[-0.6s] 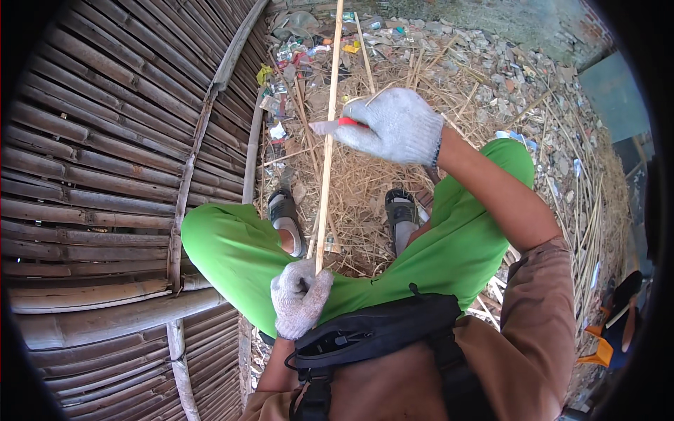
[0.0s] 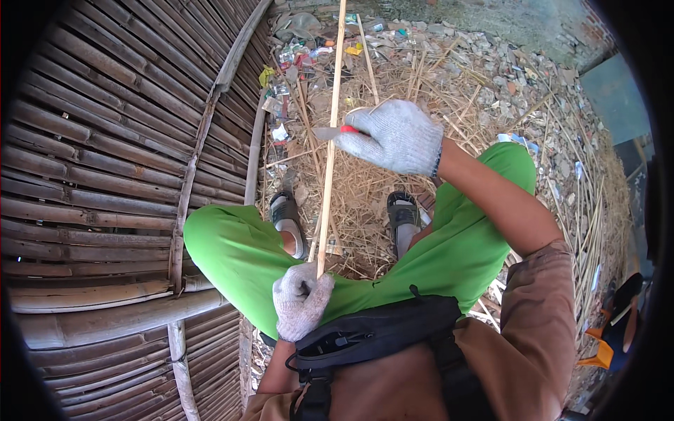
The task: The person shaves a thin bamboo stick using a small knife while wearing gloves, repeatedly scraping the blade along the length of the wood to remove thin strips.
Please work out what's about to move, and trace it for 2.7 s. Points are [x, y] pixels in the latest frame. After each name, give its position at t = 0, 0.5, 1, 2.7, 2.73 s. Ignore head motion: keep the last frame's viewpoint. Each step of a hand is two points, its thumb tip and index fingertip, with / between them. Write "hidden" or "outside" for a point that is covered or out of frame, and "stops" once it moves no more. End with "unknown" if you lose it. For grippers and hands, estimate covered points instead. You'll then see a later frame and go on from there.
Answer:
small red-handled knife: [341, 131] [395, 23] [355, 105] [346, 132] [346, 135]
right hand: [340, 139]/[362, 131] [386, 28]/[407, 41] [342, 125]/[368, 130] [347, 143]/[363, 134] [347, 143]/[364, 134]

